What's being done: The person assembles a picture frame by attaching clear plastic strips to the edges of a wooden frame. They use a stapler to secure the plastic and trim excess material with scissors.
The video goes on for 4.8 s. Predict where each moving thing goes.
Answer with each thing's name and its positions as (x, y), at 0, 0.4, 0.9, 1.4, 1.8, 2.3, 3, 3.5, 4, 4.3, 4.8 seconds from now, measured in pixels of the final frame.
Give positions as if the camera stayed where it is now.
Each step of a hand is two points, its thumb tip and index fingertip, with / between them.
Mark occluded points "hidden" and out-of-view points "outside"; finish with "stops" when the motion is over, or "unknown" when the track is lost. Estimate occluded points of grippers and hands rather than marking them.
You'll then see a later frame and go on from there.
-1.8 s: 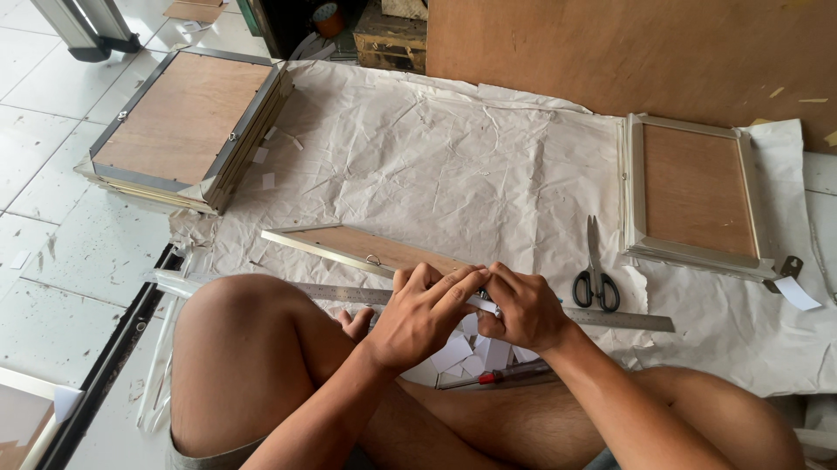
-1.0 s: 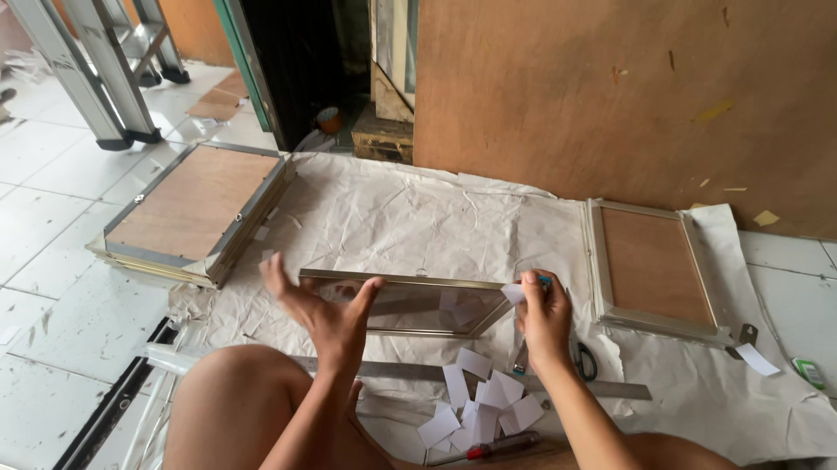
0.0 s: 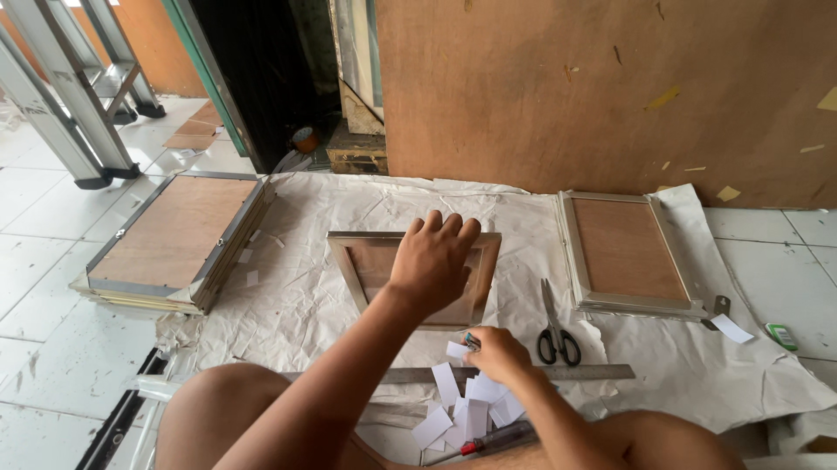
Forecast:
wooden picture frame: (412, 278) (420, 277) (420, 274) (421, 272) (419, 275) (415, 285) (393, 346) (391, 364) (393, 359) stops
blue and silver stapler: (473, 343) (545, 269) (530, 262) (508, 279) (509, 276) (514, 286) (523, 343) (495, 387) (525, 406) (524, 391) (500, 375)
white paper slip: (493, 309) (478, 324) (482, 319) hidden hidden hidden hidden hidden hidden hidden hidden
white paper slip: (458, 350) (504, 242) (495, 230) (500, 221) (495, 229) (498, 250) (483, 372) (490, 376) (496, 380) hidden hidden
left hand: (463, 269)/(467, 237) (473, 279)/(490, 232) (486, 252)/(480, 230) (480, 235)/(477, 225) (482, 244)/(476, 230) (493, 260)/(500, 249) (475, 373)/(481, 355) (460, 410)/(474, 393) (468, 393)/(478, 378) (468, 380)/(489, 349) (452, 395)/(477, 372)
right hand: (466, 359)/(466, 346) (514, 253)/(520, 245) (496, 247)/(516, 239) (493, 271)/(508, 243) (492, 269)/(504, 242) (489, 272)/(488, 264) (518, 345)/(523, 367) (475, 424)/(477, 366) (496, 393)/(503, 388) (503, 377)/(504, 372) (486, 407)/(483, 367)

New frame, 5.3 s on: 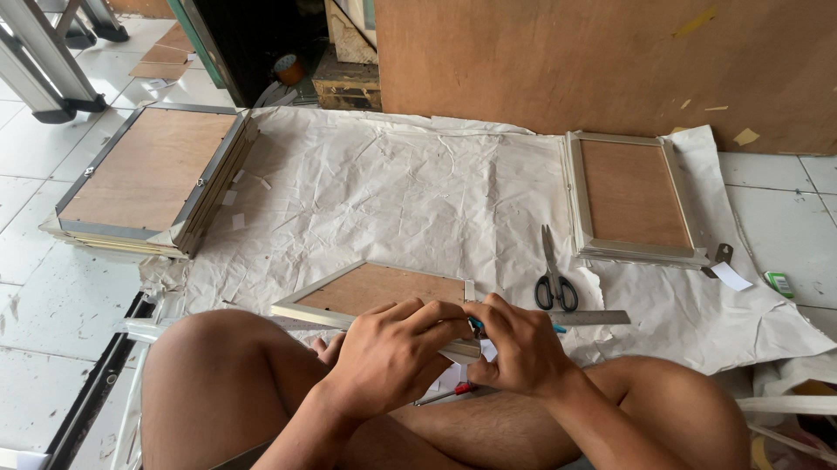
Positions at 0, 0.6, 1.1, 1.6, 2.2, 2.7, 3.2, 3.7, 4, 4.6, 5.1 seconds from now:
wooden picture frame: (379, 302) (382, 300) (373, 265) (399, 223) (413, 214) (411, 206) (402, 212) (380, 247) (370, 279) (368, 286) (366, 279)
blue and silver stapler: (481, 328) (480, 330) (511, 292) (532, 207) (530, 211) (509, 193) (512, 212) (556, 265) (495, 291) (459, 324) (463, 319)
white paper slip: hidden hidden (461, 291) (483, 224) (488, 192) (487, 181) (491, 198) (469, 266) (453, 320) (450, 343) (449, 336)
left hand: (444, 350)/(463, 332) (441, 351)/(476, 307) (453, 294)/(454, 279) (480, 219)/(465, 214) (480, 184)/(480, 180) (485, 179)/(484, 167) (480, 197)/(483, 185) (464, 269)/(461, 252) (445, 320)/(445, 304) (436, 340)/(438, 322) (441, 339)/(454, 287)
right hand: (466, 370)/(465, 307) (472, 373)/(470, 317) (478, 312)/(478, 276) (494, 222)/(494, 219) (498, 210)/(516, 180) (485, 181)/(494, 162) (480, 202)/(490, 194) (563, 212)/(539, 241) (486, 300)/(486, 317) (449, 347)/(437, 306) (438, 345)/(448, 308)

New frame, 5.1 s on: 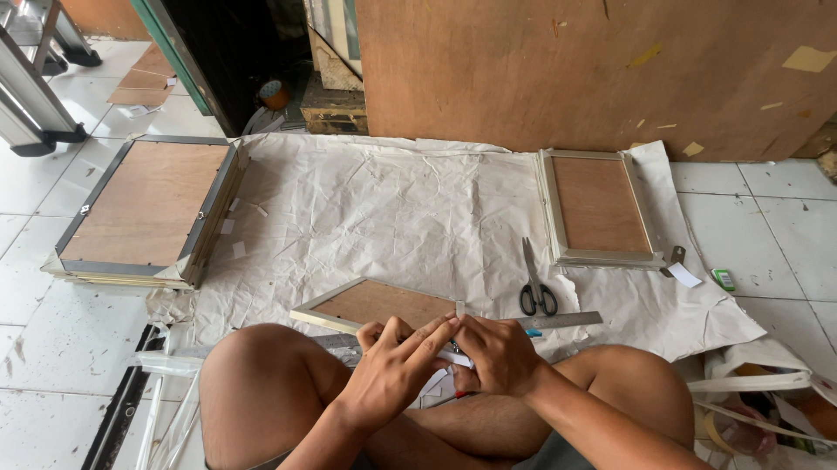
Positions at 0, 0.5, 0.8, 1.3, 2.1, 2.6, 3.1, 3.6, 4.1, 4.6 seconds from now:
wooden picture frame: (381, 315) (387, 292) (412, 252) (399, 245) (401, 267) (406, 268) (406, 266) (406, 267) (413, 274) (404, 295)
blue and silver stapler: (466, 343) (465, 301) (513, 253) (542, 269) (493, 282) (511, 269) (515, 264) (493, 268) (515, 262) (549, 282)
white paper slip: hidden hidden (456, 308) hidden hidden hidden hidden (357, 301) hidden hidden
white paper slip: (455, 359) (470, 317) (484, 244) hidden hidden hidden (483, 300) hidden hidden hidden
white paper slip: hidden hidden hidden hidden (451, 295) (485, 240) (487, 234) (485, 233) (488, 246) (498, 287)
left hand: (448, 362)/(457, 318) (455, 318)/(462, 279) (381, 235)/(291, 217) (409, 241)/(393, 229) (428, 259)/(424, 242) (475, 264)/(477, 235) (487, 246)/(469, 236) (488, 244)/(473, 235) (499, 256)/(503, 246) (500, 295)/(497, 283)
right hand: (447, 369)/(451, 334) (457, 320)/(455, 299) (498, 236)/(491, 238) (521, 259)/(532, 263) (470, 293)/(470, 287) (500, 248)/(503, 252) (496, 244)/(502, 246) (482, 269)/(503, 237) (490, 262)/(497, 255) (527, 264)/(526, 285)

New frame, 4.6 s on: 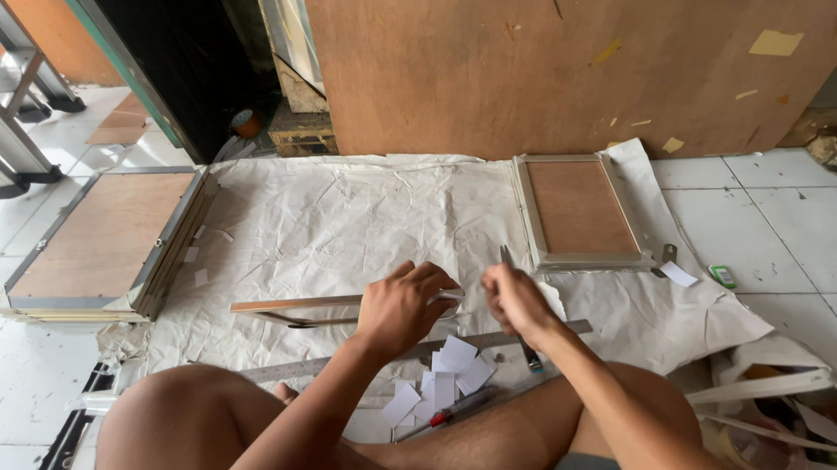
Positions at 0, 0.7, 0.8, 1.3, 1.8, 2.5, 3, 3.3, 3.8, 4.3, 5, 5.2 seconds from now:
wooden picture frame: (344, 309) (347, 349) (346, 349) (343, 345) (332, 321) (352, 291) (359, 292) (351, 293) (327, 313) (320, 339) (326, 336) (326, 334)
blue and silver stapler: (513, 287) (463, 347) (462, 347) (467, 350) (477, 314) (476, 259) (465, 286) (457, 283) (496, 294) (437, 339) (432, 348) (431, 346)
white paper slip: (450, 294) hidden hidden hidden hidden (442, 283) (444, 278) (439, 275) (434, 326) (428, 362) stops
left hand: (453, 303)/(449, 290) (431, 368)/(448, 348) (431, 368)/(447, 349) (425, 375)/(452, 325) (430, 339)/(433, 305) (438, 276)/(430, 270) (437, 276)/(427, 253) (438, 279)/(428, 265) (425, 328)/(420, 315) (419, 362)/(416, 345) (426, 359)/(428, 320) (425, 358)/(425, 323)
right hand: (486, 268)/(488, 292) (453, 369)/(450, 331) (451, 370)/(451, 332) (451, 371)/(455, 338) (451, 342)/(452, 298) (448, 271)/(453, 271) (443, 284)/(441, 263) (438, 279)/(439, 267) (498, 248)/(469, 269) (427, 375)/(422, 328) (428, 365)/(423, 332) (429, 365)/(428, 339)

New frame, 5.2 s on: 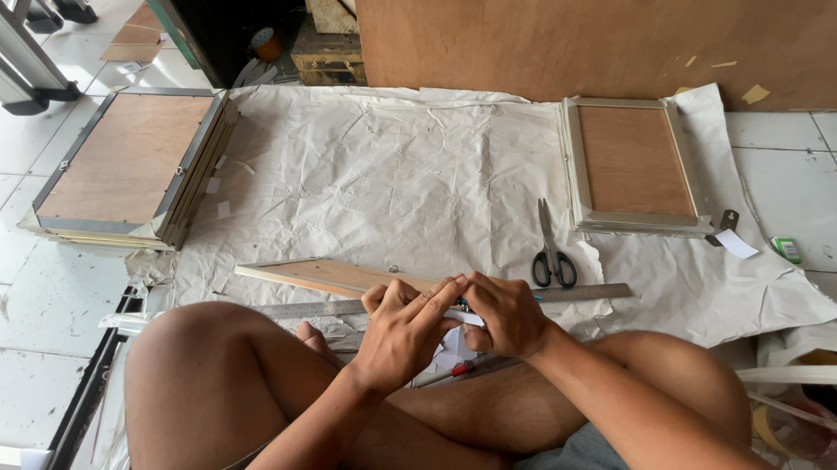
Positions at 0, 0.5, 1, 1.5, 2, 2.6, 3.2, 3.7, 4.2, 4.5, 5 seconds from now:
wooden picture frame: (353, 283) (348, 263) (417, 217) (388, 187) (402, 204) (400, 189) (409, 182) stops
blue and silver stapler: (464, 304) (485, 264) (543, 243) (499, 255) (474, 297) (538, 160) (506, 193) (514, 186) (522, 194) (487, 188) (503, 171)
white paper slip: hidden hidden hidden (270, 167) (304, 173) (305, 143) (314, 137) (319, 133) (322, 124) (325, 120) (319, 131)
white paper slip: hidden hidden (466, 295) hidden hidden hidden hidden hidden hidden hidden (378, 228)
white paper slip: (464, 317) (466, 285) (533, 228) hidden hidden hidden hidden hidden hidden hidden hidden
white paper slip: hidden hidden hidden (469, 318) (465, 315) (480, 141) (491, 141) (498, 133) (499, 122) (496, 116) (488, 129)
left hand: (458, 317)/(461, 280) (462, 285)/(457, 237) (365, 200)/(306, 177) (440, 170)/(415, 141) (458, 196)/(437, 169) (457, 189)/(464, 138) (468, 173)/(476, 130) (475, 146)/(475, 125) (483, 139)/(472, 120) (482, 133)/(472, 116) (483, 150)/(475, 128)
right hand: (462, 325)/(460, 296) (476, 266)/(465, 268) (555, 211)/(542, 223) (479, 256)/(483, 258) (475, 320)/(472, 309) (501, 152)/(499, 140) (495, 163)/(498, 166) (496, 154)/(502, 160) (505, 167)/(513, 159) (480, 177)/(512, 135) (482, 157)/(498, 133)

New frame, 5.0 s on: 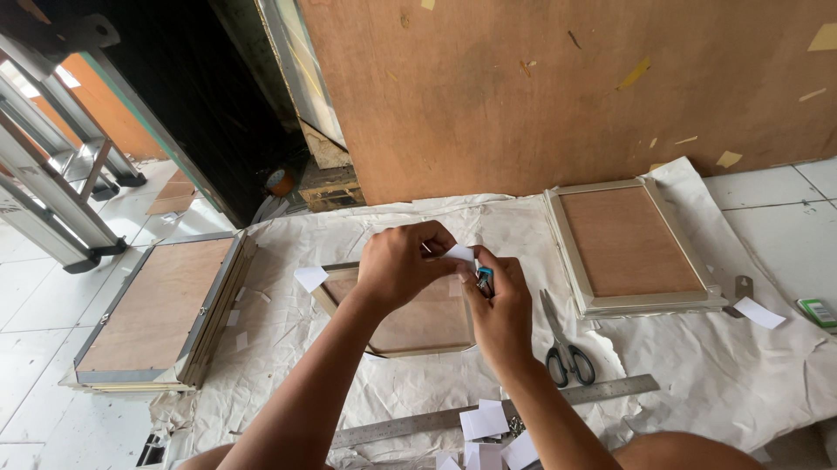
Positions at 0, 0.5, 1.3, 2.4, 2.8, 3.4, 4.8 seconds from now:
wooden picture frame: (399, 307) (399, 322) (387, 420) (385, 426) (385, 424) (381, 426) (386, 334)
blue and silver stapler: (485, 282) (498, 325) (501, 423) (493, 449) (492, 447) (496, 444) (484, 279)
white paper slip: (310, 278) (302, 301) (288, 459) outside outside outside (295, 294)
white paper slip: (459, 253) (462, 278) hidden outside outside outside (448, 318)
left hand: (459, 270)/(449, 250) (465, 285)/(466, 270) (454, 450)/(478, 436) outside/(482, 431) outside/(480, 432) outside/(464, 439) (447, 314)/(440, 305)
right hand: (463, 272)/(474, 248) (482, 296)/(487, 273) (492, 452)/(484, 389) outside/(482, 429) (492, 460)/(481, 432) (493, 466)/(473, 415) (462, 303)/(468, 301)

